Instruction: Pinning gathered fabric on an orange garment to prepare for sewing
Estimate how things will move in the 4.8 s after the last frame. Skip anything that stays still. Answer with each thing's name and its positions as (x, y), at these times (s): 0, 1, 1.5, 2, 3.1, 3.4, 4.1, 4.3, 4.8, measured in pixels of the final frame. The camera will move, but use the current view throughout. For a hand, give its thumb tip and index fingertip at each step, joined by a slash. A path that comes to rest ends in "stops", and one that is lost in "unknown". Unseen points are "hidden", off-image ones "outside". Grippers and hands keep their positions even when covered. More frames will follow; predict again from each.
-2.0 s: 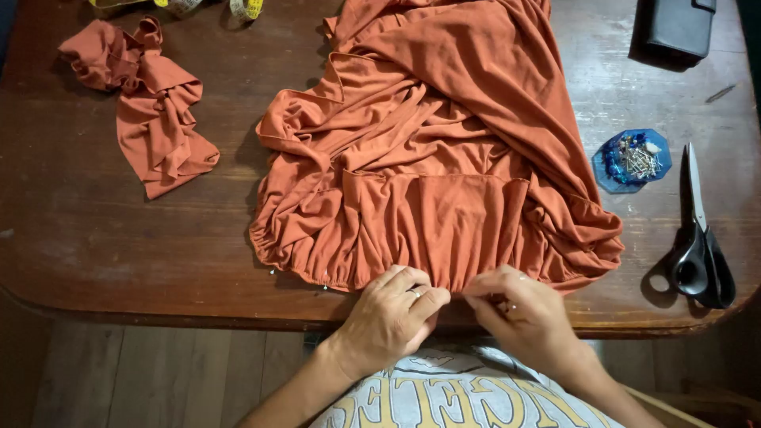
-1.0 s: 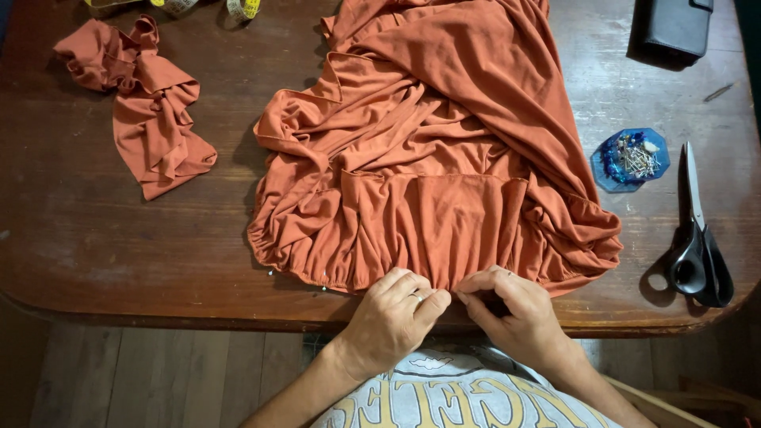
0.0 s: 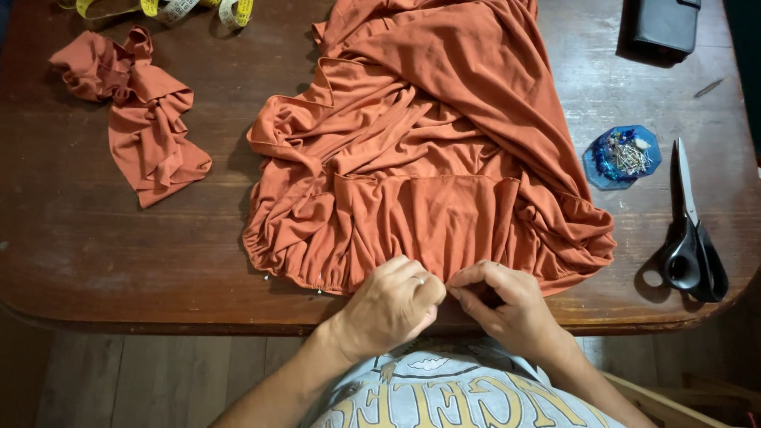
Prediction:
left hand: (424, 287)/(430, 298) (429, 286)/(436, 293) (427, 286)/(435, 289) (432, 286)/(434, 289) (431, 287)/(433, 290) (436, 300)/(445, 276) (444, 276)/(441, 277) (433, 286)/(443, 278) (445, 290)/(444, 275)
right hand: (454, 292)/(454, 285) (451, 296)/(450, 285) (451, 309)/(454, 305) (443, 312)/(444, 303) (440, 309)/(444, 307) (445, 309)/(447, 304) (452, 295)/(455, 286) (454, 299)/(457, 290) (448, 309)/(452, 303)

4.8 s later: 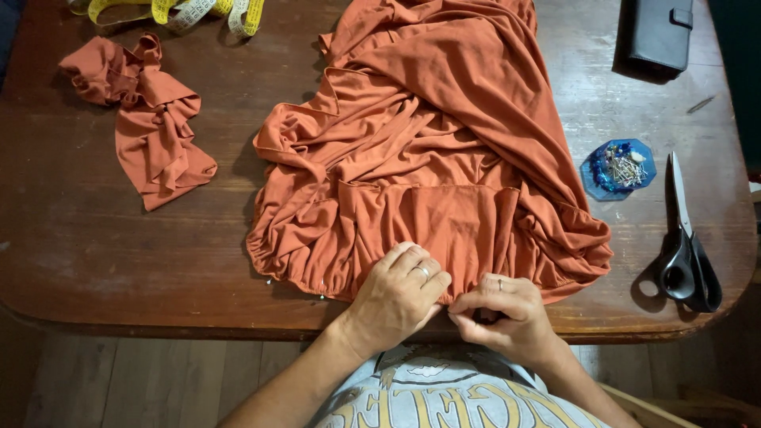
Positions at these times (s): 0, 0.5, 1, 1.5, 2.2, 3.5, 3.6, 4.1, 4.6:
left hand: (446, 295)/(446, 280) (445, 296)/(443, 279) (443, 305)/(437, 278) (442, 290)/(439, 278) (449, 286)/(452, 284) (446, 293)/(448, 284) (447, 288)/(451, 283) (451, 265)/(451, 264) (451, 270)/(456, 254)
right hand: (450, 314)/(454, 309) (447, 312)/(450, 313) (446, 310)/(449, 312) (451, 303)/(449, 303) (452, 303)/(464, 292) (456, 294)/(462, 294) (458, 296)/(461, 287) (464, 284)/(466, 261) (461, 265)/(460, 252)

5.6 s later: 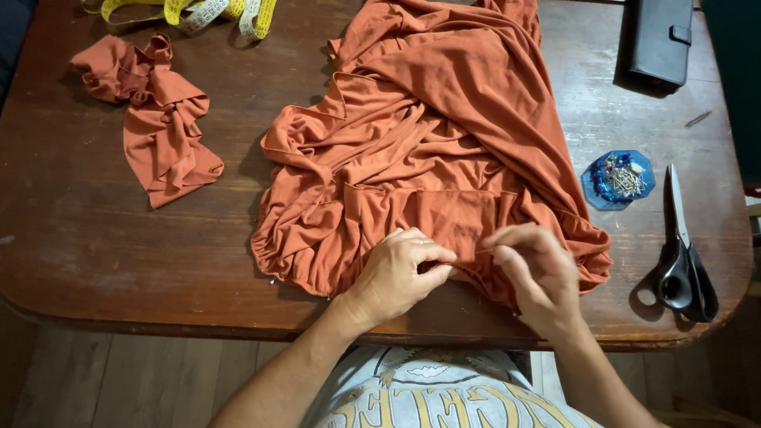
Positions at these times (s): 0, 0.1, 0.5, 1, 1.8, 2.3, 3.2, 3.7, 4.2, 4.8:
right hand: (498, 247)/(492, 244) (506, 264)/(502, 259) (479, 295)/(477, 291) (486, 271)/(487, 269) (472, 284)/(472, 284) (473, 290)/(470, 287) (473, 257)/(472, 254) (468, 243)/(462, 241) stops

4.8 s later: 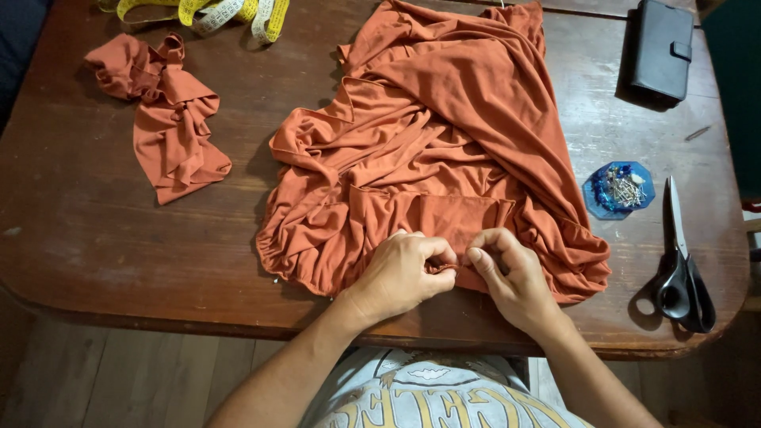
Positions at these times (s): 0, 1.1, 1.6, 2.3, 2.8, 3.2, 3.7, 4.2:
large orange gathered garment: (438, 168) (437, 167) (437, 168) (438, 168) (444, 169) (449, 167) (441, 167) (415, 173)
left hand: (460, 274)/(454, 271) (458, 270)/(455, 267) (460, 271)/(455, 268) (454, 280)/(452, 275) (433, 308)/(448, 290) (448, 296)/(451, 296) (450, 292)/(446, 301) (354, 305)/(363, 308)
right hand: (471, 247)/(466, 246) (471, 253)/(467, 252) (474, 248)/(469, 249) (481, 265)/(476, 250) (557, 286)/(555, 280) (615, 273)/(617, 265) (562, 208)/(566, 188) (423, 79)/(432, 62)

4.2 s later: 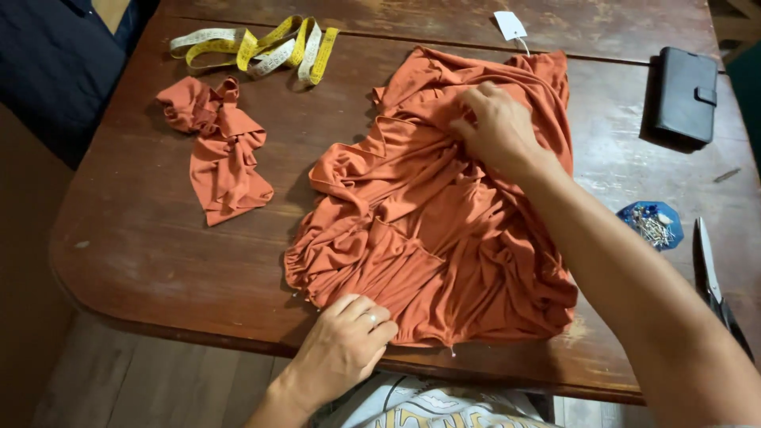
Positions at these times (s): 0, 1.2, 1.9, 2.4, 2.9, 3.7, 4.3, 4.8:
large orange gathered garment: (442, 208) (511, 193) (512, 190) (504, 133) (494, 55) (453, 193) (454, 187) (457, 185)
left hand: (382, 330)/(390, 333) (417, 325)/(427, 305) (387, 311)/(392, 299) unknown
right hand: (452, 122)/(461, 108) (567, 265)/(545, 247) (577, 256)/(563, 245) unknown

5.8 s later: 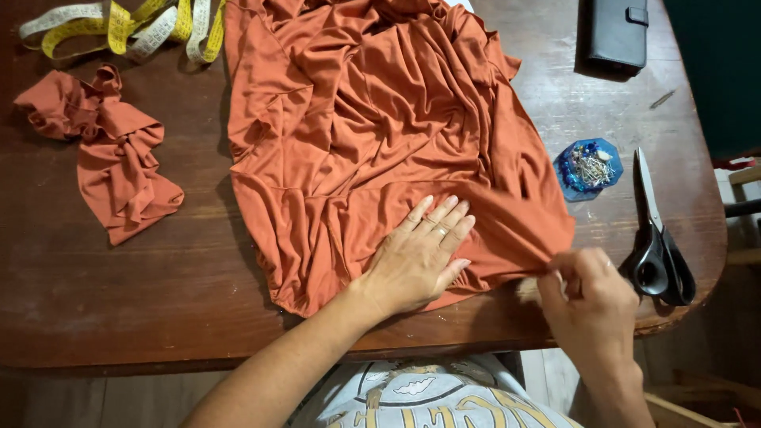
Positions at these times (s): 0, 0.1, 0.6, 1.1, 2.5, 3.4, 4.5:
large orange gathered garment: (386, 155) (385, 155) (390, 152) (386, 162) (394, 149) (395, 169) (400, 161)
left hand: (467, 263)/(472, 218) (468, 263)/(472, 218) (424, 207)/(425, 187) (430, 203)/(418, 193) (409, 189)/(410, 194) (378, 277)/(376, 272) (343, 325)/(340, 330)
right hand: (548, 273)/(552, 271) (542, 282)/(541, 274) (486, 298)/(489, 296) (487, 297)/(490, 294) (488, 302)/(491, 294) (493, 324)/(501, 317) (398, 259)/(383, 244)

